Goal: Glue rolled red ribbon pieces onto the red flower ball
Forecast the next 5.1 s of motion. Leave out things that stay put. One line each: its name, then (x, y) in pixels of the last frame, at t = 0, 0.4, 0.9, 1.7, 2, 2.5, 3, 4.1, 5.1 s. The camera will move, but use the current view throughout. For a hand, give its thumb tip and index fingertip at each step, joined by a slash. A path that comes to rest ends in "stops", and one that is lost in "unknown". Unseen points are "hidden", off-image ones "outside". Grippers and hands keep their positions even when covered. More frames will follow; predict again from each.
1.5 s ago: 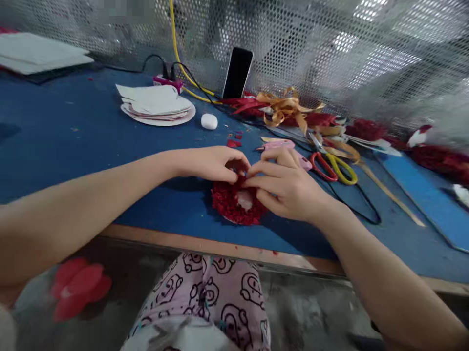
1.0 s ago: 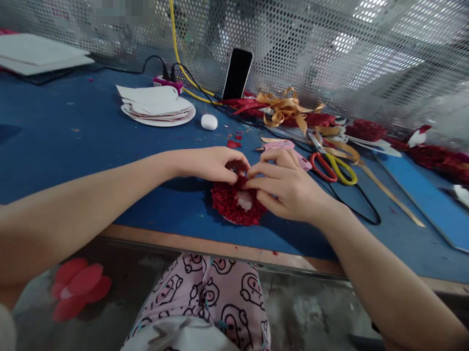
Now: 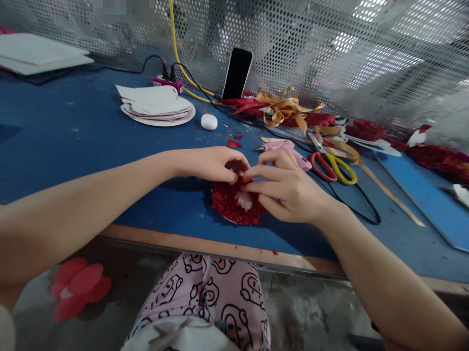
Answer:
pink hot glue gun: (282, 147) (282, 147) (282, 147) (300, 136) (304, 131) (301, 133) (285, 138) (282, 130) (313, 142)
small red ribbon piece: (233, 143) (233, 143) (233, 143) (233, 143) (232, 148) (245, 163) stops
left hand: (233, 182)/(247, 179) (236, 172)/(249, 174) (219, 135)/(234, 133) (234, 148)/(232, 150) (229, 143)/(235, 146) (230, 153)/(243, 159) (231, 161)/(243, 169) (229, 162)/(243, 170) (230, 158)/(240, 165)
right hand: (260, 189)/(243, 195) (267, 172)/(249, 176) (290, 144)/(291, 136) (292, 146)/(293, 143) (294, 142)/(293, 143) (285, 149)/(299, 155) (280, 154)/(282, 150) (284, 143)/(278, 126) (258, 165)/(256, 164)

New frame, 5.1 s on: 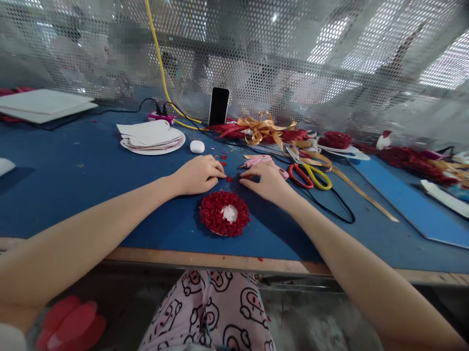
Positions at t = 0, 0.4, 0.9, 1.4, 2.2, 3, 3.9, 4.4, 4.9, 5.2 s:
small red ribbon piece: (229, 179) (230, 179) (231, 178) (232, 177) (231, 174) (232, 175) (233, 177) (235, 175) (241, 170) (241, 169)
left hand: (216, 177)/(226, 181) (216, 176)/(227, 181) (224, 177)/(228, 179) (228, 175)/(226, 179) (227, 174)/(227, 165) (230, 174)/(231, 161) (229, 177)/(231, 162) (233, 175)/(232, 161) (240, 176)/(231, 153) (242, 175)/(231, 154)
right hand: (242, 180)/(240, 180) (234, 180)/(231, 182) (237, 180)/(234, 183) (238, 180)/(236, 183) (239, 173)/(237, 175) (234, 179)/(231, 174) (237, 181)/(232, 177) (239, 177)/(237, 177) (246, 173)/(248, 174) (247, 174)/(248, 177)

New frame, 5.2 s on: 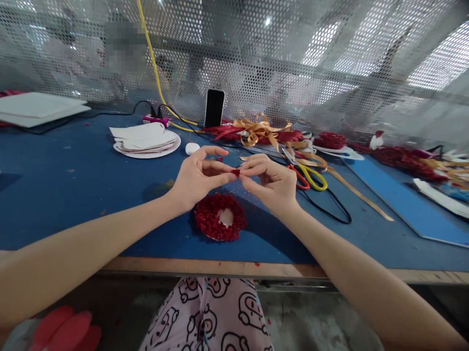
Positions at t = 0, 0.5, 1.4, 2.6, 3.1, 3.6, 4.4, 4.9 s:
small red ribbon piece: (236, 172) (236, 173) (231, 179) (232, 180) (232, 179) (240, 166) (232, 195) (222, 205)
left hand: (237, 178)/(225, 156) (235, 178)/(224, 156) (227, 183)/(230, 162) (234, 181)/(230, 183) (238, 182)/(230, 186) (223, 207)/(229, 207) (220, 204)/(225, 206) (218, 203)/(222, 204)
right hand: (241, 177)/(243, 179) (241, 178)/(243, 177) (234, 182)/(229, 179) (237, 181)/(237, 183) (236, 179)/(235, 182) (247, 166)/(243, 167) (237, 195)/(237, 197) (228, 208)/(226, 213)

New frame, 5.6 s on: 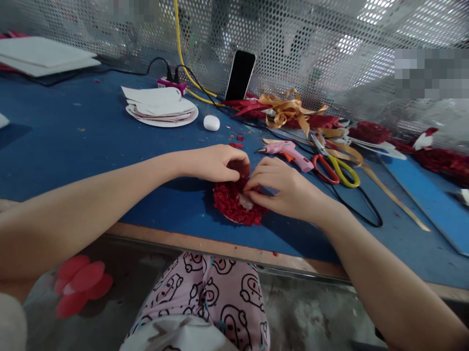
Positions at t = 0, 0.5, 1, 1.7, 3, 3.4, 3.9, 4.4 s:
pink hot glue gun: (284, 149) (284, 149) (284, 149) (284, 149) (284, 149) (284, 149) (282, 149) (296, 139)
left hand: (233, 178)/(245, 179) (233, 179)/(245, 180) (233, 178)/(244, 180) (233, 179)/(245, 181) (233, 179)/(244, 181) (240, 182)/(248, 182) (244, 191)/(245, 192) (241, 189)/(242, 191)
right hand: (248, 193)/(245, 197) (248, 197)/(242, 193) (247, 190)/(244, 195) (249, 193)/(240, 192) (246, 188)/(242, 192) (283, 148)/(289, 150) (287, 158)/(292, 159) (288, 151)/(299, 141)

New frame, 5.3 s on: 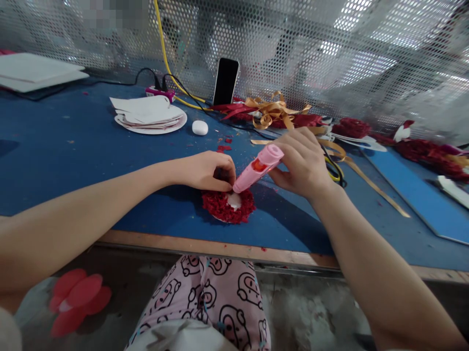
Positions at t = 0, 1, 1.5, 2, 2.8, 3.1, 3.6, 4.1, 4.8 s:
pink hot glue gun: (259, 168) (260, 171) (269, 167) (255, 172) (267, 163) (255, 170) (300, 111) (281, 132) (278, 129)
left hand: (231, 190)/(233, 186) (230, 190)/(234, 188) (230, 188)/(232, 188) (232, 190)/(233, 186) (231, 185)/(232, 186) (228, 182)/(235, 180) (226, 172)/(235, 179) (225, 159)/(231, 164) (223, 153)/(222, 156)
right hand: (265, 161)/(259, 155) (266, 161)/(259, 159) (270, 162)/(265, 152) (260, 167)/(255, 158) (265, 164)/(266, 155) (261, 169)/(255, 158) (286, 132)/(287, 127) (280, 147)/(288, 142) (272, 144)/(282, 139)

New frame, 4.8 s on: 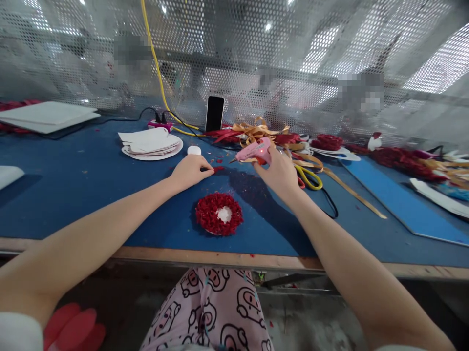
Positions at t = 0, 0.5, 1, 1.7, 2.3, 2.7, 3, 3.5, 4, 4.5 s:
pink hot glue gun: (255, 151) (257, 151) (250, 155) (246, 162) (245, 161) (235, 157) (250, 153) (254, 165) (262, 167) (262, 167)
small red ribbon piece: (218, 169) (219, 169) (224, 181) stops
left hand: (214, 172)/(214, 174) (211, 175)/(216, 174) (208, 176)/(221, 182) (210, 177)/(218, 178) (211, 181)/(221, 182) (212, 181)/(222, 183) (212, 181)/(222, 183) (211, 182)/(223, 183) (212, 182)/(223, 184) (218, 179)/(224, 178)
right hand: (255, 162)/(263, 157) (257, 163)/(264, 159) (254, 167)/(259, 164) (253, 172)/(255, 168) (255, 170)/(254, 165) (252, 160)/(240, 147) (262, 160)/(258, 146) (257, 168)/(260, 161) (231, 181)/(228, 181) (231, 181)/(227, 182)

